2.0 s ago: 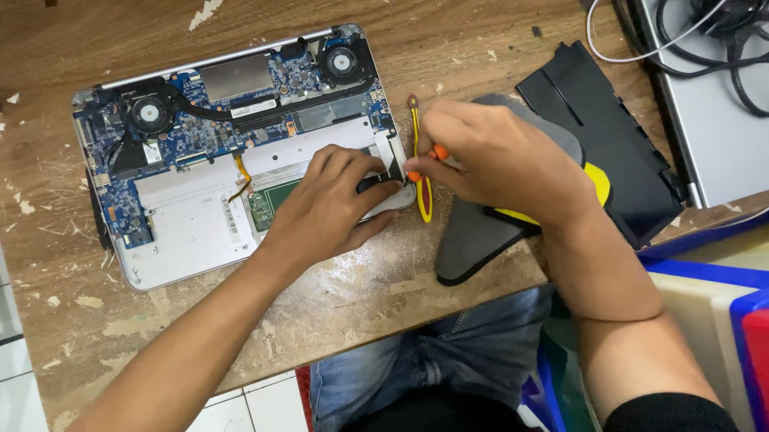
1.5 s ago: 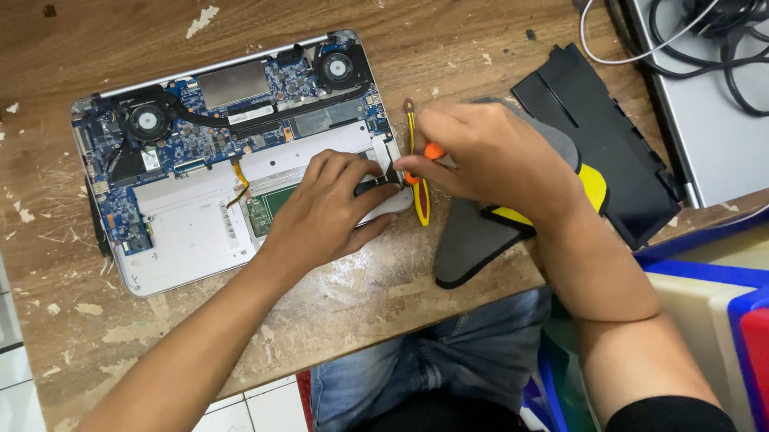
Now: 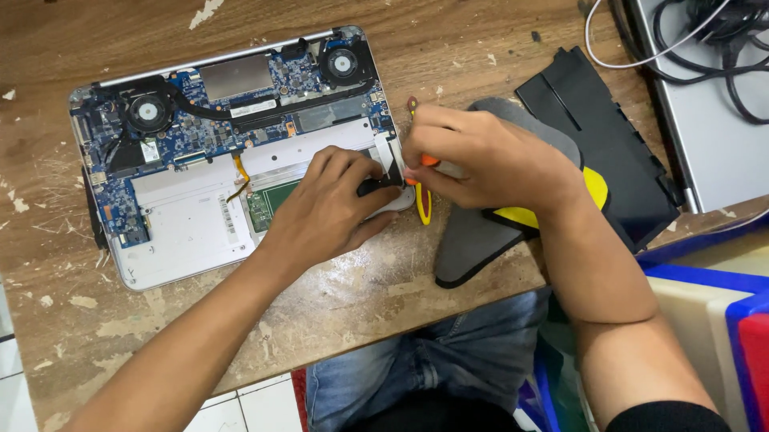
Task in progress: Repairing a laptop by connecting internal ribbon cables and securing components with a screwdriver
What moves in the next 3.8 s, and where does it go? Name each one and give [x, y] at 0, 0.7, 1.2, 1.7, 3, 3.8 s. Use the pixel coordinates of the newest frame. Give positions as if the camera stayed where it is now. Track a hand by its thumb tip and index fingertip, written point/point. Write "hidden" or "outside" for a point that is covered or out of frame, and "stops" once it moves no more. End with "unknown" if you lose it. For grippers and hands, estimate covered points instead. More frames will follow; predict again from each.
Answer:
right hand: [410, 168]/[426, 168] [419, 159]/[426, 155] [412, 156]/[427, 157] [401, 162]/[430, 148] [394, 159]/[437, 142] [416, 172]/[415, 161]

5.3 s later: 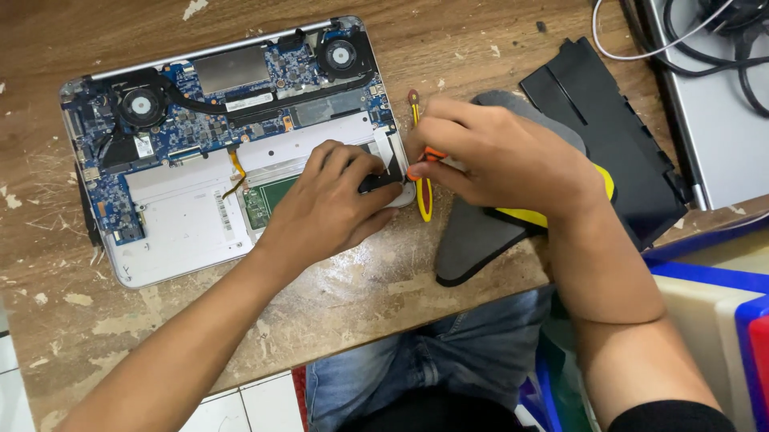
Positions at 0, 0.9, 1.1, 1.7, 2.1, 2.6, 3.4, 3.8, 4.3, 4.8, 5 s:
right hand: [416, 167]/[428, 158] [397, 167]/[450, 146] [412, 164]/[432, 159] [420, 166]/[428, 156] [423, 173]/[418, 173] [405, 164]/[431, 146] [412, 167]/[416, 141] [400, 172]/[432, 144] [412, 173]/[411, 159] [422, 170]/[412, 157] [420, 175]/[407, 172]

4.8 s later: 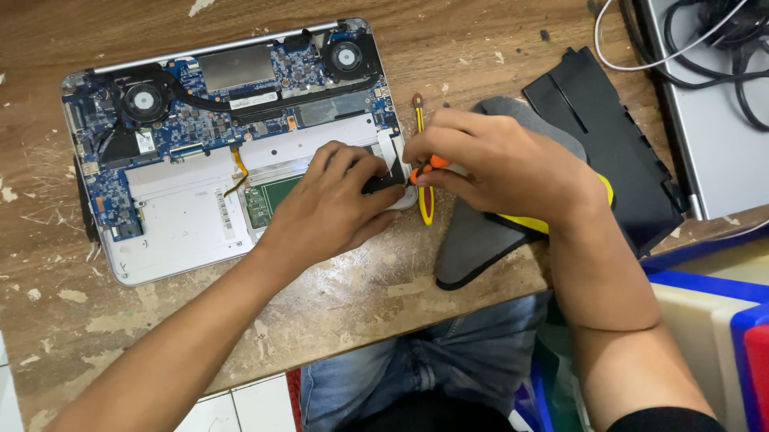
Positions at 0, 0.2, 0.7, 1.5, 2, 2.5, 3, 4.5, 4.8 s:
right hand: [426, 174]/[417, 160] [425, 179]/[411, 176] [420, 173]/[421, 158] [421, 179]/[416, 179] [414, 177]/[420, 156] [429, 170]/[427, 173] [425, 177]/[429, 192] [430, 171]/[435, 177] [407, 164]/[455, 142]

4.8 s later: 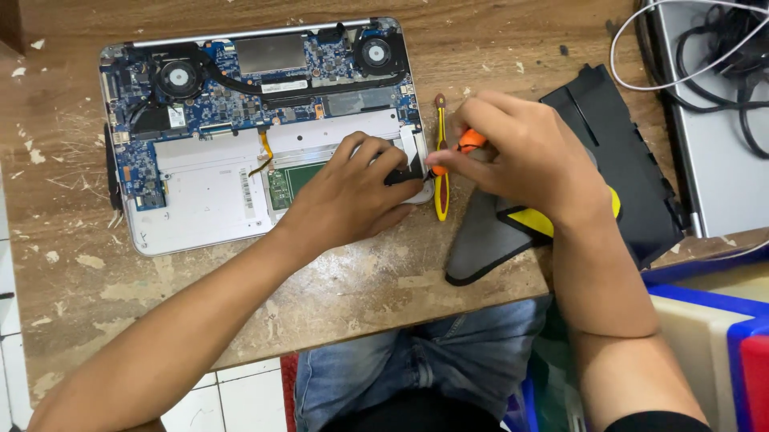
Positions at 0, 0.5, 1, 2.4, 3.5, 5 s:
orange and black screwdriver: [459, 150] [458, 168] [458, 152] [454, 155] [454, 169] [455, 153]
right hand: [431, 159]/[479, 140] [460, 166]/[464, 178] [437, 164]/[472, 147] [433, 167]/[454, 142] [455, 169]/[452, 174] [431, 170]/[455, 138]

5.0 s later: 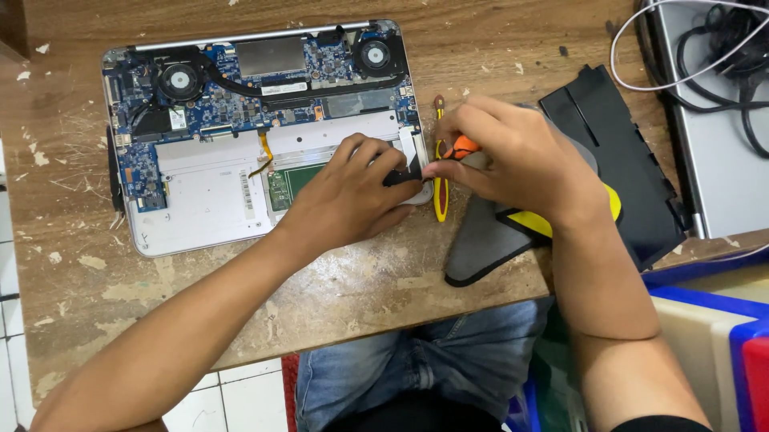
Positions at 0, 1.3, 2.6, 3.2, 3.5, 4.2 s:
right hand: [428, 172]/[452, 140] [449, 168]/[462, 159] [440, 172]/[448, 167] [443, 174]/[444, 172] [436, 166]/[451, 137] [437, 170]/[450, 143]

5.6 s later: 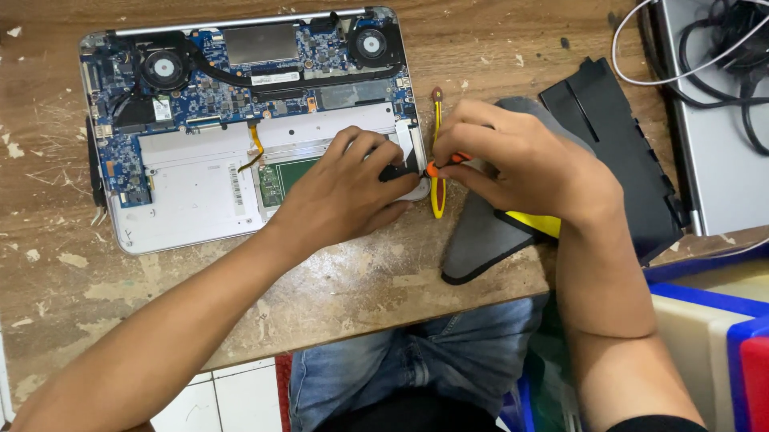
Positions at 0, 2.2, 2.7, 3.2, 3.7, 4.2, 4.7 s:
orange and black screwdriver: [447, 162] [448, 146] [451, 156] [450, 158] [452, 154] [467, 134] [455, 132]
left hand: [409, 202]/[406, 182] [36, 248]/[34, 220] unknown
right hand: [443, 167]/[444, 162] [435, 158]/[430, 116] [436, 158]/[464, 155] [436, 167]/[441, 153] [452, 167]/[447, 149] [452, 146]/[462, 123] [439, 148]/[458, 112]

